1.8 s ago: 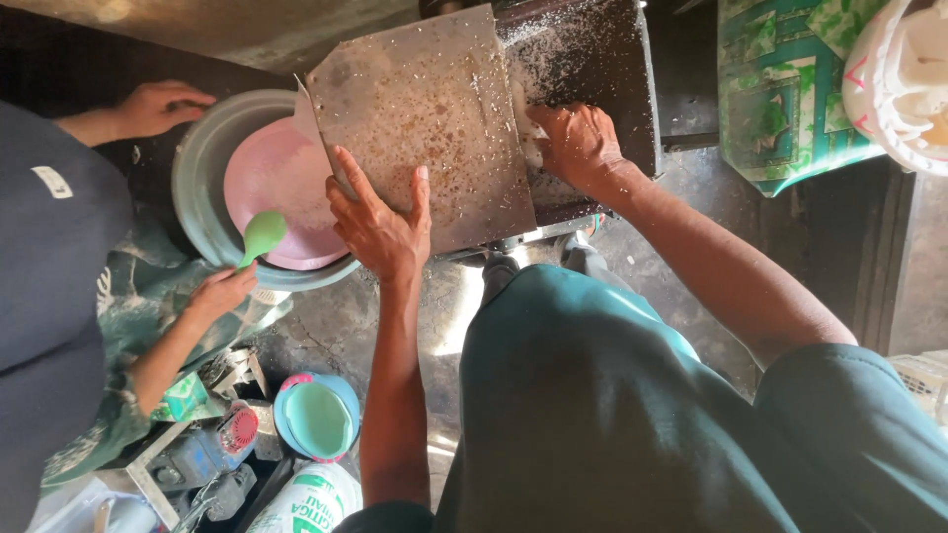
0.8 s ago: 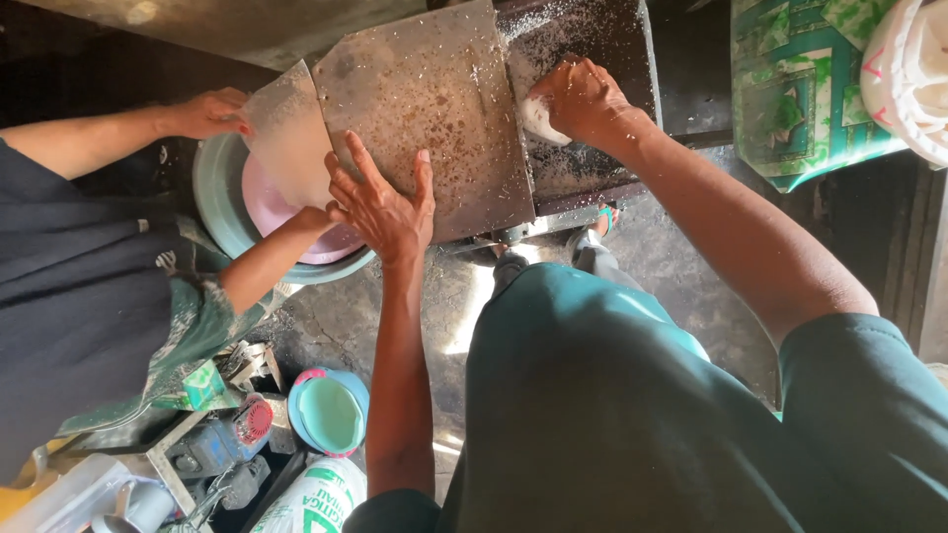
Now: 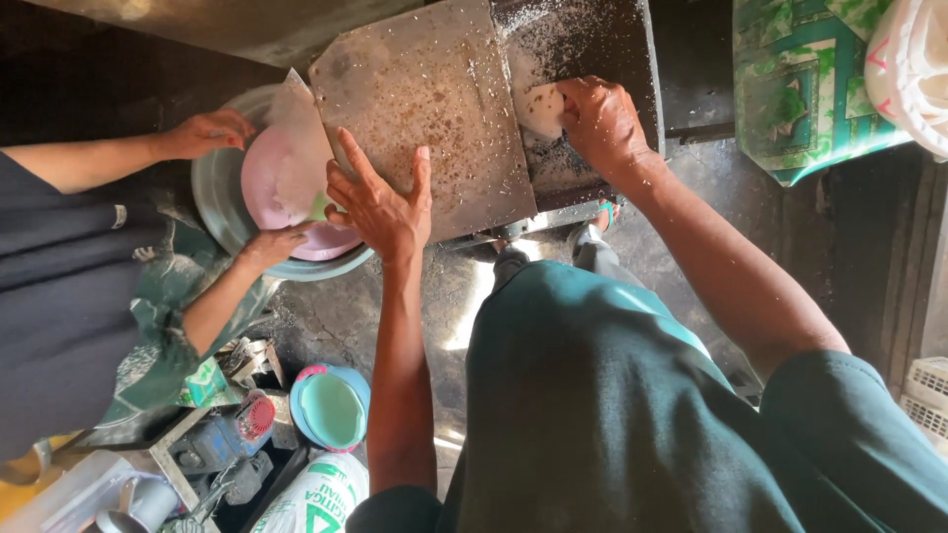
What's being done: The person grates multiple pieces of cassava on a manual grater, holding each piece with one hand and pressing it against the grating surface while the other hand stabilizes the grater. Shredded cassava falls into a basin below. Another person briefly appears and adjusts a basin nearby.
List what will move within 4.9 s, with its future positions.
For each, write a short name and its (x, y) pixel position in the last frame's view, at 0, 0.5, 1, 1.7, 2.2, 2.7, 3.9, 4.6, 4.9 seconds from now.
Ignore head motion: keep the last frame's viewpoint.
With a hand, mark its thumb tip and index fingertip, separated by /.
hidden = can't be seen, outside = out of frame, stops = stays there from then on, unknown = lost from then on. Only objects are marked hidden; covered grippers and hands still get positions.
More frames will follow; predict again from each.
left hand: (421, 148)/(340, 131) (421, 147)/(339, 129) (419, 149)/(340, 131) (420, 148)/(340, 131) (420, 149)/(339, 133) (421, 148)/(340, 131) (421, 146)/(342, 127) (432, 141)/(355, 119) (427, 136)/(361, 116)
right hand: (583, 114)/(572, 115) (574, 110)/(578, 113) (574, 101)/(572, 112) (560, 101)/(551, 98) (563, 100)/(552, 97) (559, 99)/(548, 91) (544, 100)/(537, 93) (918, 59)/(924, 30) outside

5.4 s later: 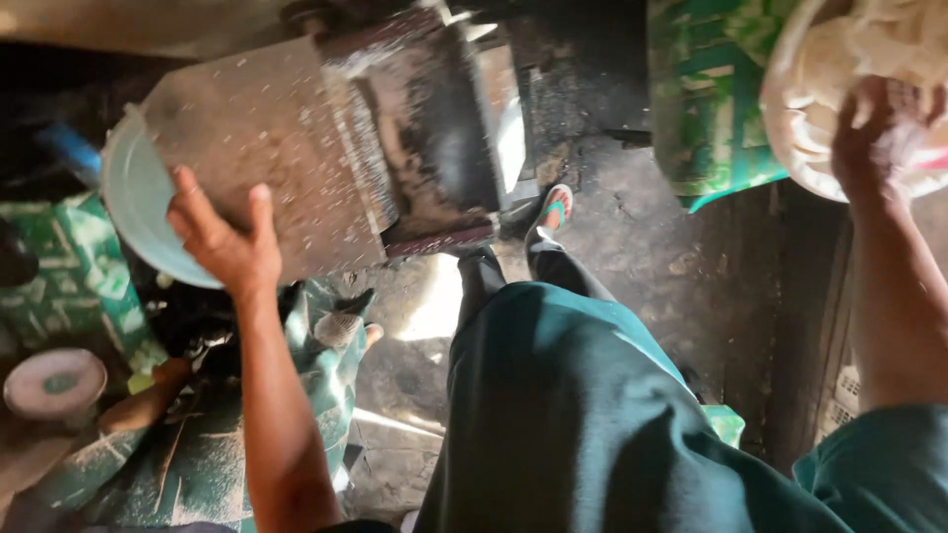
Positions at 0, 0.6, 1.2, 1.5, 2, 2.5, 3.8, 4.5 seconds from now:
broad cream-white peeled cassava piece: hidden (483, 139) (401, 137) (406, 131) (411, 126) (410, 118) (427, 94) (417, 106)
right hand: (850, 93)/(854, 86) (530, 169)/(525, 112) (432, 144)/(431, 127) (435, 136)/(433, 111) (435, 129)/(442, 110) (438, 121)/(453, 101) (434, 98)/(446, 61) (423, 111)/(418, 80)

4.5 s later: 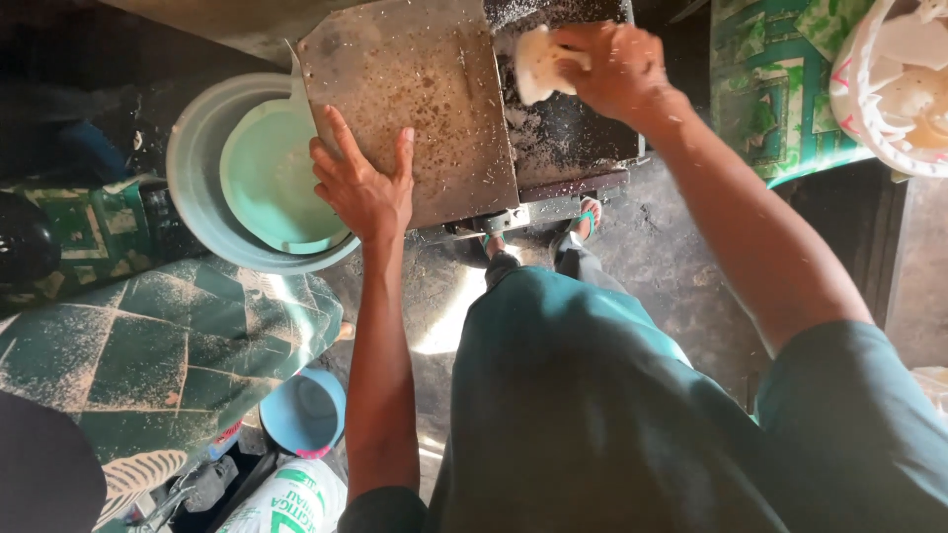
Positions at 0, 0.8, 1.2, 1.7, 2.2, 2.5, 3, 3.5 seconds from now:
broad cream-white peeled cassava piece: (544, 64) (520, 104) (532, 98) (530, 102) (520, 101) (515, 101) (512, 103) hidden
right hand: (552, 67)/(548, 39) (532, 106)/(545, 83) (545, 97)/(557, 75) (552, 94)/(544, 93) (536, 93)/(529, 93) (533, 98)/(528, 104) (537, 97)/(516, 99) (521, 100)/(522, 105)

